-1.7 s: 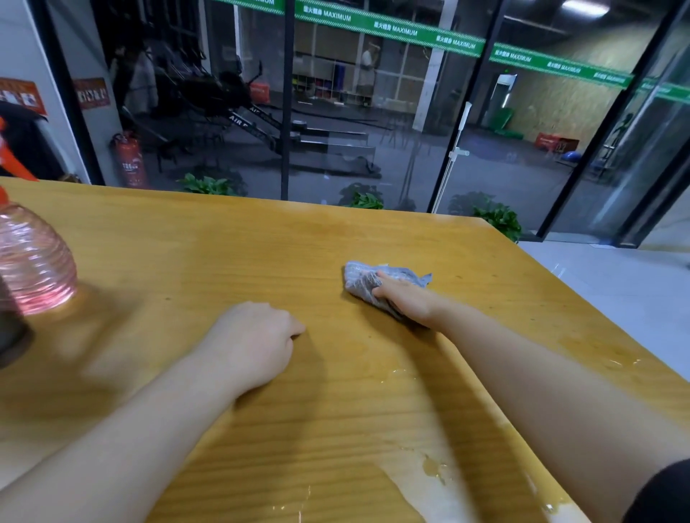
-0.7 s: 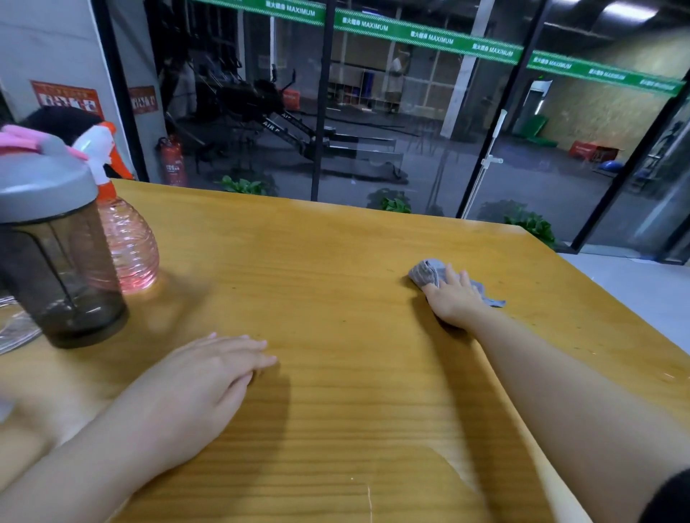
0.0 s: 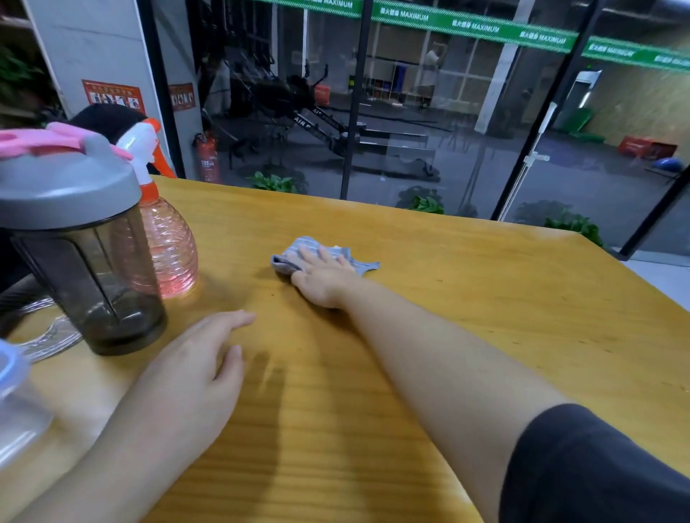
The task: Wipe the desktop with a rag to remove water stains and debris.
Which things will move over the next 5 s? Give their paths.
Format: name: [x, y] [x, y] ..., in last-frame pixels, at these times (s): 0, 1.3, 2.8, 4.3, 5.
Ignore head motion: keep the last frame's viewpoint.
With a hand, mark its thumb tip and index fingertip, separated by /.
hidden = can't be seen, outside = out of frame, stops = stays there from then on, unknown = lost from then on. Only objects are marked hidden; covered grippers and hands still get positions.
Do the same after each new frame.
grey striped rag: [316, 260] [315, 301] [529, 323] [561, 356] [539, 348]
left hand: [237, 342]/[262, 311] [203, 326]/[223, 299] [337, 416]/[363, 393] [327, 421]/[352, 401] [331, 418]/[357, 382]
right hand: [296, 270]/[291, 253] [305, 285]/[305, 301] [519, 313]/[517, 303] [570, 328]/[556, 334] [488, 345]/[489, 315]

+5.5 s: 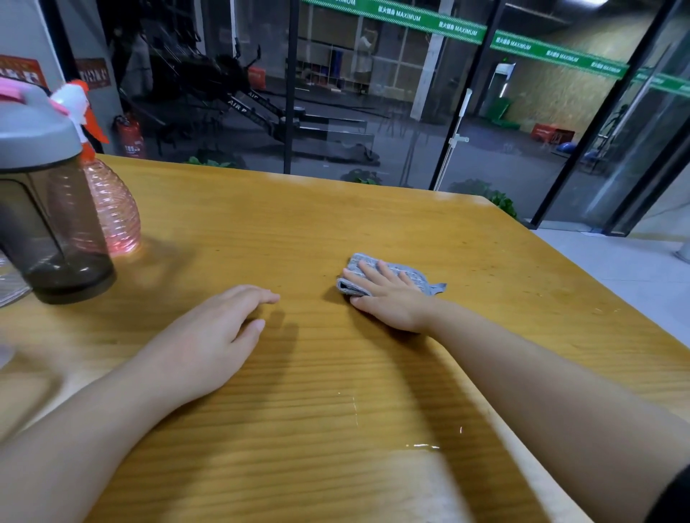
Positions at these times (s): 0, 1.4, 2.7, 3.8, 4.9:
grey striped rag: [382, 279] [393, 420] [398, 424] [442, 309] [448, 436]
left hand: [266, 313]/[286, 287] [275, 310]/[294, 293] [311, 349]/[329, 329] [325, 364]/[347, 347] [412, 350]/[438, 329]
right hand: [351, 296]/[343, 268] [392, 392]/[427, 407] [389, 423]/[375, 356] [447, 266]/[426, 284] [444, 436]/[407, 412]

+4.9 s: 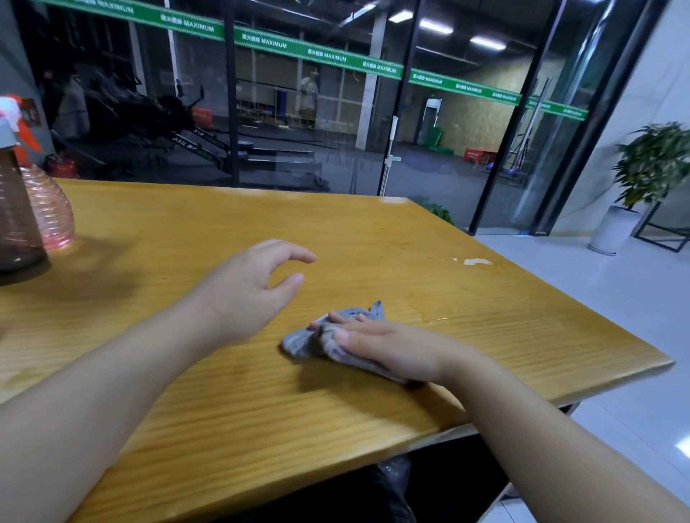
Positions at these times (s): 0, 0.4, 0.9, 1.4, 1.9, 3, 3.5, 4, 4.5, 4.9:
grey striped rag: [340, 340] [459, 279] [465, 289] [420, 292] [418, 289] [406, 302] [459, 293] [508, 288] [413, 284] [454, 285]
left hand: [301, 272]/[321, 255] [350, 257]/[369, 242] [348, 286]/[361, 266] [356, 294]/[370, 276] [359, 298]/[372, 278] [364, 301]/[378, 284] [386, 295]/[402, 271] [387, 288]/[393, 263] [371, 278]/[371, 258] [401, 291]/[408, 271]
right hand: [332, 333]/[312, 332] [478, 235]/[441, 253] [465, 260]/[451, 278] [390, 288]/[399, 271] [385, 286]/[394, 269] [380, 300]/[375, 280] [481, 250]/[458, 272] [517, 266]/[503, 281] [383, 286]/[393, 265] [442, 285]/[445, 277]

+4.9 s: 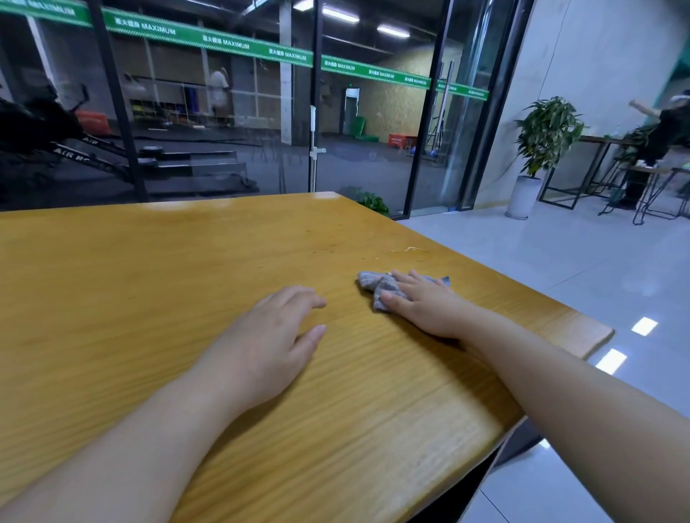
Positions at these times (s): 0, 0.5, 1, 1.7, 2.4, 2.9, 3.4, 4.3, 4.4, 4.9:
grey striped rag: [394, 289] [478, 215] [462, 231] [415, 247] [376, 252] [357, 247] [324, 270] [435, 263] [431, 260] [348, 260]
left hand: [328, 318]/[335, 288] [333, 311]/[340, 290] [306, 305]/[326, 286] [306, 300]/[325, 283] [305, 297]/[323, 274] [292, 295]/[309, 275] [288, 294]/[301, 275] [300, 301]/[304, 285] [300, 302]/[305, 286] [292, 302]/[295, 276]
right hand: [380, 292]/[383, 279] [498, 188]/[475, 202] [479, 208]/[462, 221] [412, 226]/[420, 242] [368, 241]/[370, 243] [339, 248]/[345, 237] [312, 267]/[310, 259] [425, 251]/[437, 259] [413, 251]/[430, 252] [326, 261]/[339, 246]

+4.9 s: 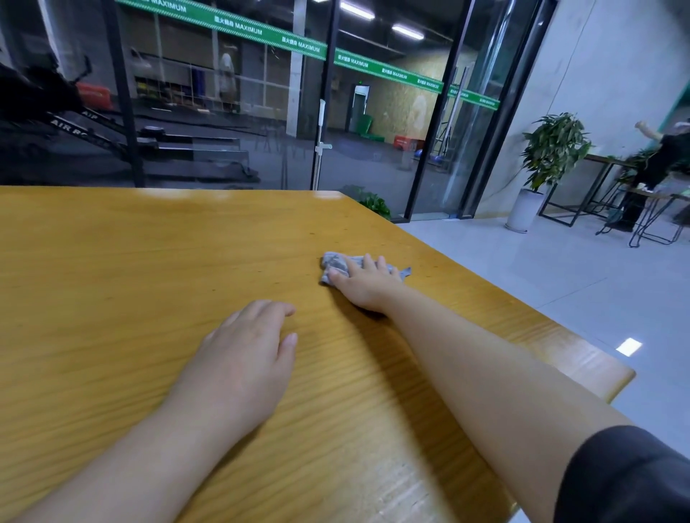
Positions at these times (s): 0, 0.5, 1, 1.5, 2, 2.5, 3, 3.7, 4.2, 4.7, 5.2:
grey striped rag: [354, 270] [331, 288] [427, 219] [344, 248] [295, 272] [414, 218] [414, 249] [399, 237] [324, 231] [306, 232] [382, 218]
left hand: [294, 319]/[298, 289] [293, 328]/[293, 303] [291, 326]/[298, 318] [257, 328]/[294, 314] [265, 317]/[292, 302] [260, 319]/[281, 305] [281, 323]/[277, 281] [266, 278]/[271, 268] unknown
right hand: [330, 269]/[344, 254] [327, 281]/[328, 275] [438, 190]/[423, 208] [325, 240]/[340, 242] [290, 264]/[289, 279] [419, 204]/[414, 230] [400, 240]/[414, 248] [380, 230]/[394, 230] [311, 233]/[320, 226] [311, 213]/[299, 227] [384, 213]/[383, 228]

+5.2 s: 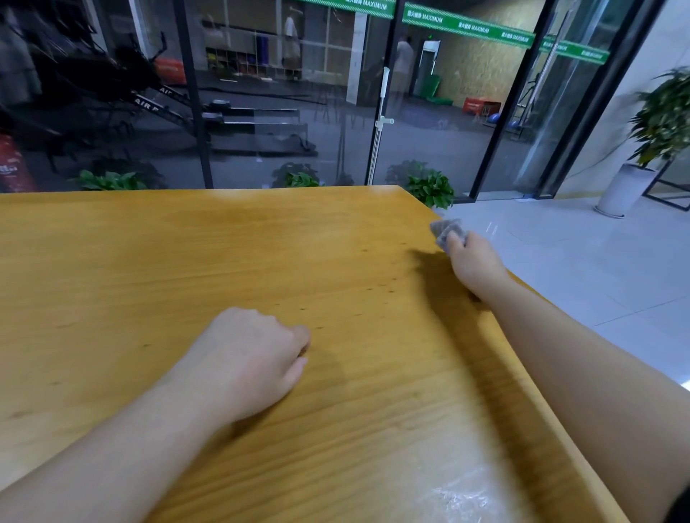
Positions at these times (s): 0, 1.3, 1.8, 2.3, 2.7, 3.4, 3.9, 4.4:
grey striped rag: [451, 237] [324, 271] [347, 328] [340, 261] [273, 245] [213, 282] [302, 265] [283, 241]
left hand: [311, 347]/[305, 332] [277, 356]/[265, 368] [194, 387]/[219, 364] [146, 403]/[176, 381] [133, 387]/[166, 375] [138, 399]/[164, 383] [132, 394]/[159, 385] [119, 367]/[154, 352]
right hand: [454, 233]/[451, 248] [311, 280]/[320, 260] [349, 313]/[334, 331] [329, 249]/[340, 253] [250, 246]/[272, 231] [214, 251]/[211, 275] [280, 269]/[299, 261] [254, 244]/[273, 227]

